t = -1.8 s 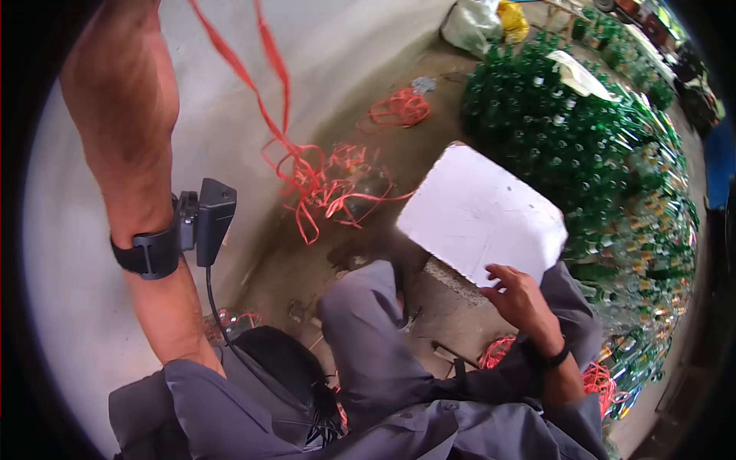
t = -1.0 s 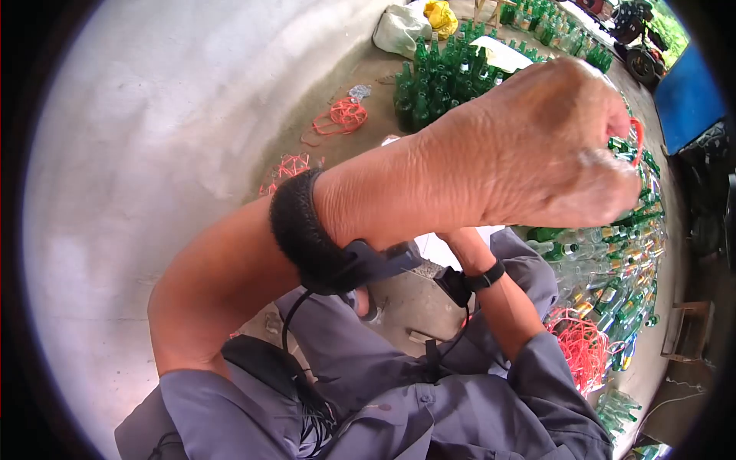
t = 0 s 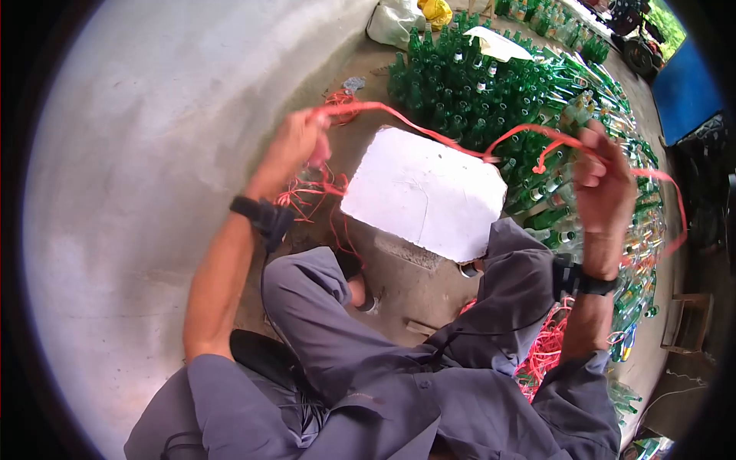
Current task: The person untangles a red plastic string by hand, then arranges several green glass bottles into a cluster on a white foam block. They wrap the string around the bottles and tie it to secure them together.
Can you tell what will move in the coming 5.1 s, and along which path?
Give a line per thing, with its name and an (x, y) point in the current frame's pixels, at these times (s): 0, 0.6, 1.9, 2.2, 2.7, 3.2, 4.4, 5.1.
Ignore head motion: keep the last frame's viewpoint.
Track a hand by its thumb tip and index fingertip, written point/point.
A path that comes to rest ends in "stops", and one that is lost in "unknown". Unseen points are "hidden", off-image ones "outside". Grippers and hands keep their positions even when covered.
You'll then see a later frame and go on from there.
red plastic string: (506, 138) (523, 157) (441, 248) (488, 274) (561, 226) (474, 243) (491, 246) (513, 243)
left hand: (325, 121)/(332, 131) (492, 142)/(474, 102) (472, 282)/(478, 276) (452, 257)/(451, 231) (412, 274)/(407, 269) (478, 247)/(493, 262) (416, 251)/(399, 231) (439, 286)/(446, 260)
right hand: (618, 142)/(593, 121) (523, 138)/(482, 145) (408, 279)/(399, 272) (453, 273)/(446, 287) (634, 219)/(619, 223) (440, 273)/(430, 264) (547, 232)/(524, 238) (565, 226)/(548, 226)

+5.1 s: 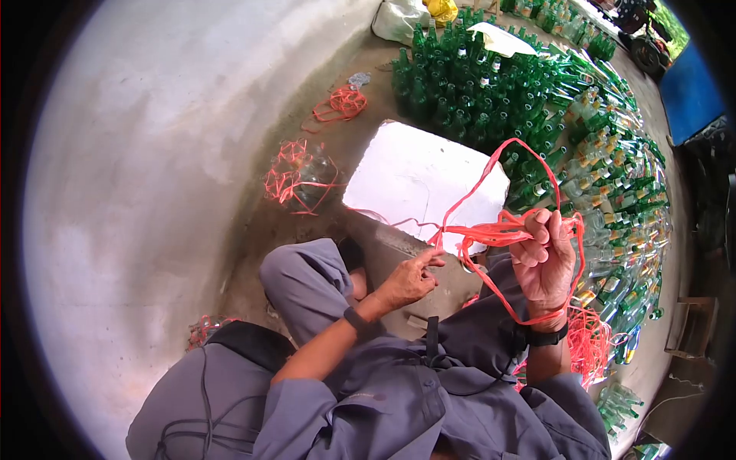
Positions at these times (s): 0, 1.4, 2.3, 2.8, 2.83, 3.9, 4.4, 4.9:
red plastic string: (506, 232) (513, 240) (620, 216) (646, 304) (642, 309) (589, 323) stops
left hand: (435, 278)/(443, 252) (437, 238)/(426, 243) (515, 220)/(526, 208) (598, 253)/(602, 250) (602, 262)/(606, 261) (568, 366)/(573, 360) (568, 369)/(577, 359) (565, 354)/(575, 343)
right hand: (561, 215)/(542, 215) (479, 238)/(464, 247) (642, 215)/(631, 216) (653, 322)/(648, 319) (647, 324)/(642, 321) (590, 330)/(577, 323) (575, 335)/(573, 327) (599, 328)/(594, 322)

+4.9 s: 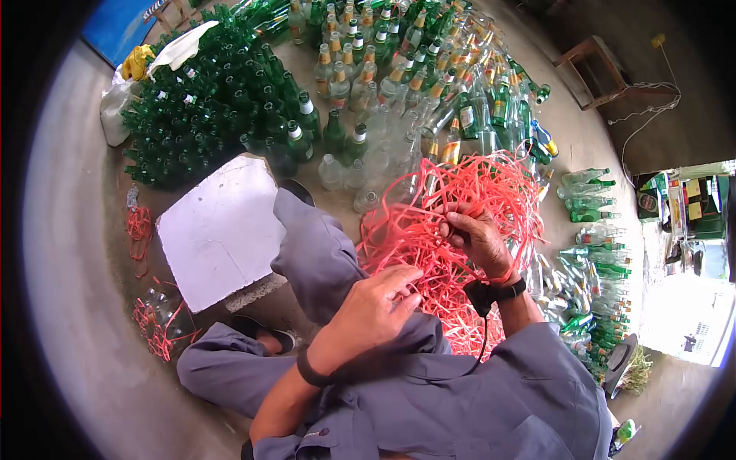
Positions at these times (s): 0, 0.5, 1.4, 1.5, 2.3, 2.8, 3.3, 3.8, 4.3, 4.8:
red plastic string: (435, 221) (427, 222) (399, 230) (400, 229) (351, 248) (392, 259) (383, 260) (426, 236) hidden hidden
left hand: (416, 299)/(420, 274) (395, 286)/(400, 269) (390, 268)/(393, 263) (382, 269)/(390, 263) (315, 274)/(319, 260) (370, 273)/(377, 254) (350, 271)/(357, 255) (282, 288)/(284, 272) (275, 297)/(278, 289) (280, 297)/(283, 289)
right hand: (452, 213)/(440, 210) (436, 224)/(428, 226) (407, 266)/(396, 258) (413, 256)/(401, 255) (468, 268)/(475, 269) (422, 248)/(417, 209) (407, 262)/(400, 260) (429, 232)/(424, 240) (435, 207)/(429, 213) (445, 206)/(438, 207)

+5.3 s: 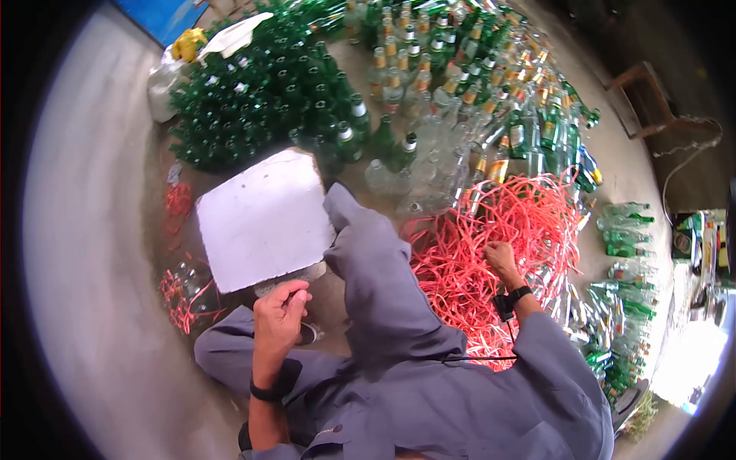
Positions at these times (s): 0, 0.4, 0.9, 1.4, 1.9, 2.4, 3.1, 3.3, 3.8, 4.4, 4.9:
small wooden stool: hidden (353, 324) (353, 324) (353, 324) (353, 324) (353, 324) (353, 324) (353, 324) (349, 324) (322, 332) (304, 311)
left hand: (301, 293)/(304, 285) (243, 281)/(245, 273) (182, 314)/(185, 306) (184, 320)/(187, 312) (192, 293)/(193, 286) (209, 278)/(206, 267) (212, 266)/(207, 256) (219, 273)/(213, 262) (208, 270)/(208, 260) (205, 259)/(206, 247) (202, 262)/(198, 247)
right hand: (484, 246)/(482, 250) (490, 246)/(491, 240) (429, 263)/(425, 267) (419, 278)/(417, 284) (416, 278)/(418, 284) (415, 279)/(420, 286) (423, 276)/(428, 282) (426, 279)/(430, 284) (420, 282)/(426, 287) (406, 276)/(414, 281) (380, 234)/(387, 236)

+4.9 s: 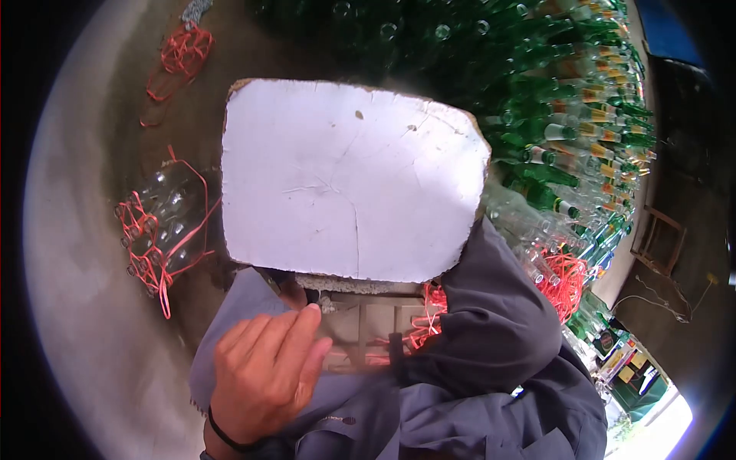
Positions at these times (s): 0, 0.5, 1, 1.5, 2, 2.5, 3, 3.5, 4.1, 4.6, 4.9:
green glass bottle: (534, 174) (534, 174) (534, 174) (534, 174) (512, 174) (514, 175) (513, 194) (381, 193) (347, 186) (285, 164) (283, 164)
green glass bottle: hidden hidden hidden hidden hidden hidden hidden hidden (519, 169) (501, 151) (513, 152)
small wooden stool: (366, 324) (372, 342) (372, 353) stops
left hand: (321, 344)/(310, 309) (334, 326)/(323, 309) (369, 317)/(355, 300) (403, 325)/(393, 316) (357, 293)/(340, 271) (354, 292)/(336, 268) (416, 317)/(404, 286) (406, 277)/(418, 236) (373, 246)/(370, 215) (291, 200)/(276, 168) (281, 197)/(268, 163)
right hand: (488, 275)/(485, 272) (515, 281)/(511, 271) (585, 275)/(578, 259) (517, 175)/(530, 171) (510, 163)/(524, 167) (558, 197)/(560, 188) (593, 284)/(610, 276) (401, 294)/(426, 267) (517, 129)/(529, 130) (493, 117)/(505, 123) (514, 116)/(522, 124)

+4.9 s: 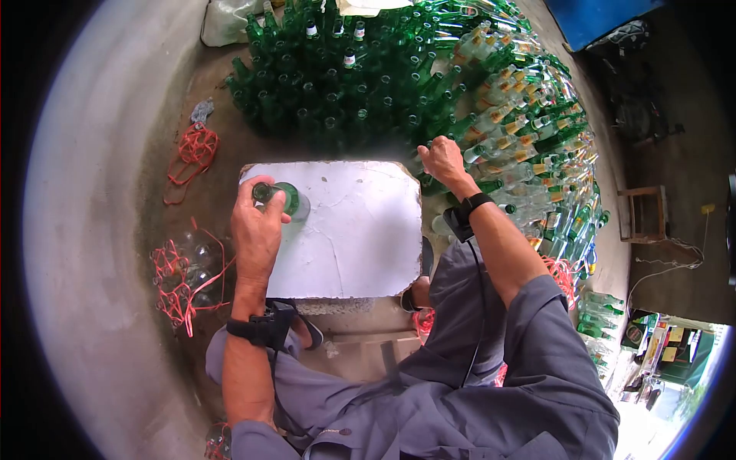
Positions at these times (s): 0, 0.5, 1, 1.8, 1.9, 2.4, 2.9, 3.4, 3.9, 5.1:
green glass bottle: (279, 198) (283, 204) (277, 210) (278, 209) (280, 208) (278, 206) (276, 208) (259, 200) (216, 191) (245, 209)
green glass bottle: (430, 176) (427, 148) (364, 161) (314, 197) stops
green glass bottle: hidden hidden hidden hidden hidden hidden hidden (327, 137) (315, 140) (342, 149)
left hand: (279, 193)/(273, 182) (278, 192)/(271, 182) (276, 194)/(270, 181) (274, 196)/(270, 184) (275, 196)/(271, 184) (274, 192)/(271, 181) (272, 190)/(264, 175) (272, 197)/(252, 175) (261, 190)/(247, 169) (272, 196)/(257, 173)
right hand: (419, 150)/(430, 154) (431, 122)/(450, 135) (371, 139)/(405, 148) (306, 198)/(320, 184) (308, 199)/(320, 186) (312, 204)/(333, 197) (316, 200)/(323, 188) (361, 166)/(361, 155) (322, 135)/(332, 126) (357, 131)/(375, 116)

